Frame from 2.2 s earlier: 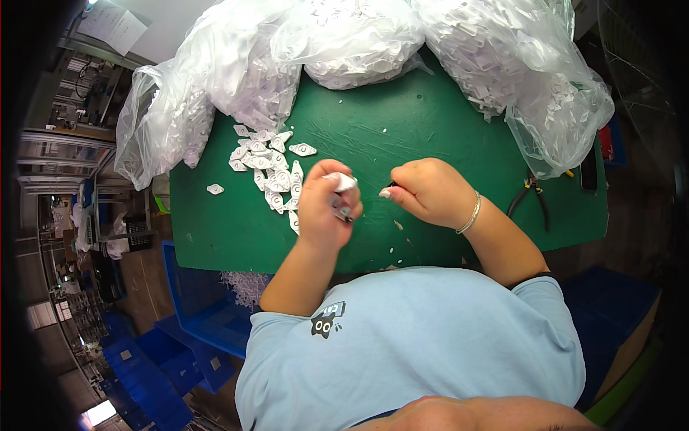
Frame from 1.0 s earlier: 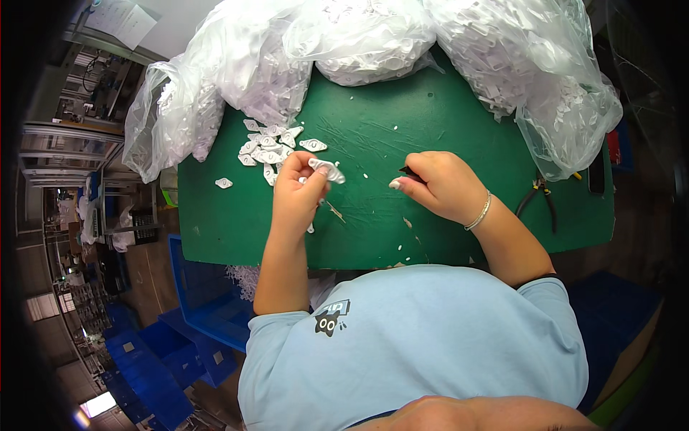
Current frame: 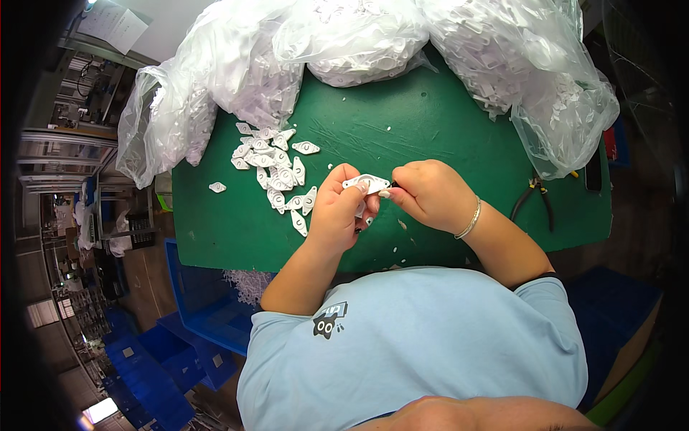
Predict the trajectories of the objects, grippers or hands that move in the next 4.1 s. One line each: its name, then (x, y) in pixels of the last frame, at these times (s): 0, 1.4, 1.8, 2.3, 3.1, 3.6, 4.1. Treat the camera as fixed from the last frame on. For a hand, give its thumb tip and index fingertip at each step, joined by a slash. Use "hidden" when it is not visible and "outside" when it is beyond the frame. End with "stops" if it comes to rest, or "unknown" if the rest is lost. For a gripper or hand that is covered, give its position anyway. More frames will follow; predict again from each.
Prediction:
small black trimming knife: (394, 184) (400, 173) (394, 189) (392, 204) (397, 194) (398, 188) (398, 186)
white diamond-shaped plastic piece: (309, 200) (326, 193) (367, 211) (375, 219) (308, 200) (272, 223) hidden
left hand: (360, 179)/(358, 184) (325, 201)/(320, 194) (366, 236)/(368, 212) (374, 239)/(366, 231) (302, 210)/(310, 204) (278, 212)/(279, 224) (304, 220)/(289, 219)
right hand: (387, 194)/(408, 192) (390, 184)/(412, 183) (387, 212)/(403, 196) (390, 221)/(405, 211) (391, 206)/(416, 203) (391, 199)/(417, 194) (391, 197)/(416, 193)

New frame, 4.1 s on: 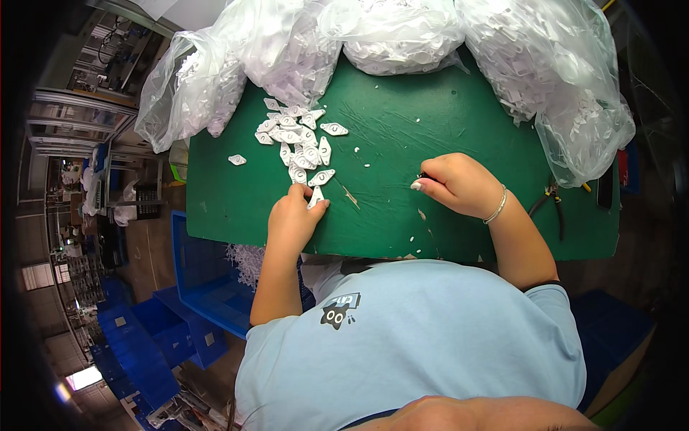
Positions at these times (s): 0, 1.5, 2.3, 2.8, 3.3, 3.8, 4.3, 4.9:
pile of white plastic pieces: (296, 140) (296, 140) (296, 140) (296, 140) (296, 140) (296, 140) (296, 140) (321, 155)
white diamond-shaped plastic piece: (317, 198) (396, 184) (407, 190) (376, 180) (324, 86) hidden hidden hidden
left hand: (322, 201)/(307, 199) (399, 198)/(387, 188) (402, 203)/(391, 195) (376, 192)/(362, 187) (342, 89)/(319, 78) outside (259, 114)/(264, 112) (302, 138)/(299, 119)

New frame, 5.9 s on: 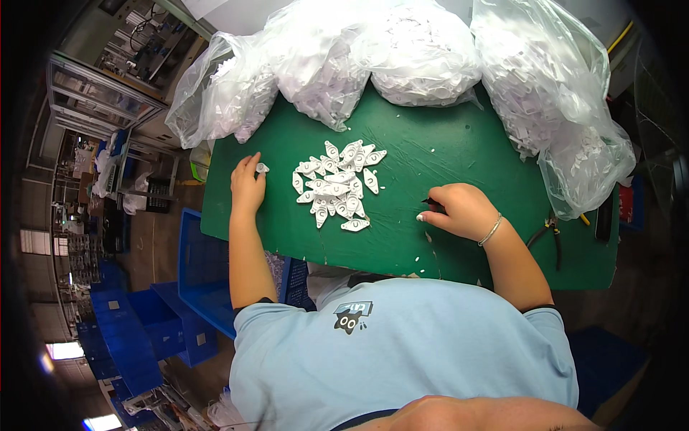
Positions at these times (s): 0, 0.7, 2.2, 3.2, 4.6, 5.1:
small black trimming knife: (432, 203) (449, 176) (446, 185) (443, 182) (443, 192) (442, 192)
white diamond-shaped plastic piece: (262, 168) (413, 167) hidden hidden hidden hidden
white diamond-shaped plastic piece: hidden hidden hidden (417, 187) (346, 138) hidden
left hand: (261, 168)/(259, 156) (415, 166)/(422, 162) (345, 138)/(352, 121) (421, 182)/(425, 175) (335, 114)/(348, 109) (354, 159)/(344, 150)
right hand: (425, 218)/(440, 209) (434, 197)/(446, 184) (439, 191)/(456, 198) (433, 194)/(450, 195) (434, 199)/(450, 205) (433, 199)/(449, 204)

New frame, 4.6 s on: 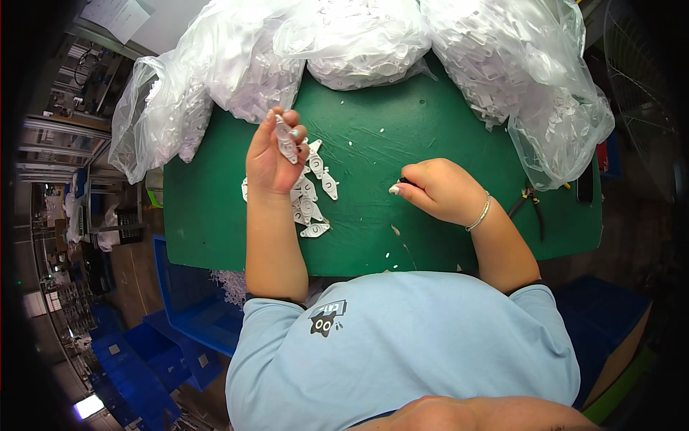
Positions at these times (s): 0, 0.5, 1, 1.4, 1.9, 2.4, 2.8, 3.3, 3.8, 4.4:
small black trimming knife: (404, 180) (403, 180) (404, 173) (402, 177) (403, 181) (402, 178) (403, 178) (417, 172) (414, 170) (411, 164)
white diamond-shaped plastic piece: hidden hidden (350, 162) (381, 183) (383, 183) (383, 184) (360, 170) hidden hidden hidden
white diamond-shaped plastic piece: hidden hidden hidden (311, 149) (311, 149) (311, 149) (311, 149) (311, 149) (317, 145) (328, 134)
left hand: (269, 116)/(282, 107) (302, 158)/(290, 149) (353, 156)/(355, 157) (381, 181)/(382, 184) (384, 181)/(385, 185) (384, 182)/(383, 188) (358, 161)/(366, 164) (296, 128)/(306, 124) (311, 152)/(306, 143) (326, 143)/(317, 137)
right hand: (394, 190)/(414, 192) (393, 191)/(413, 191) (394, 189)/(414, 182) (392, 190)/(411, 185) (395, 192)/(416, 191) (395, 190)/(413, 185) (395, 189)/(414, 187) (405, 188)/(433, 181) (404, 188)/(428, 181) (399, 181)/(424, 178)

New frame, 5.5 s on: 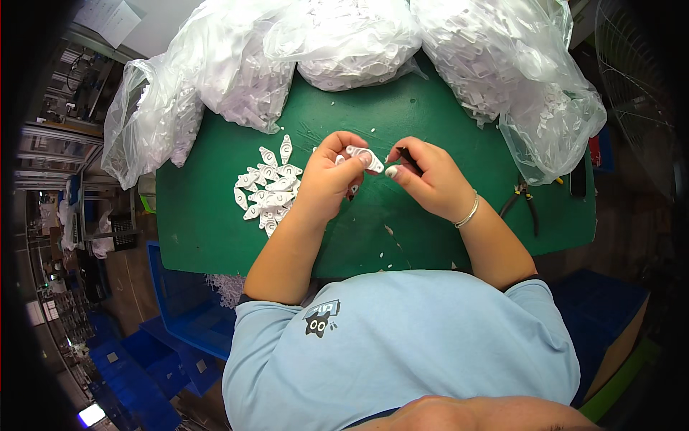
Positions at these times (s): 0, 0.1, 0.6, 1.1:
small black trimming knife: (405, 154) (399, 160) (396, 168) (397, 171)
right hand: (390, 173)/(398, 161) (385, 179)/(397, 165) (387, 178)/(406, 177) (390, 178)/(407, 184)

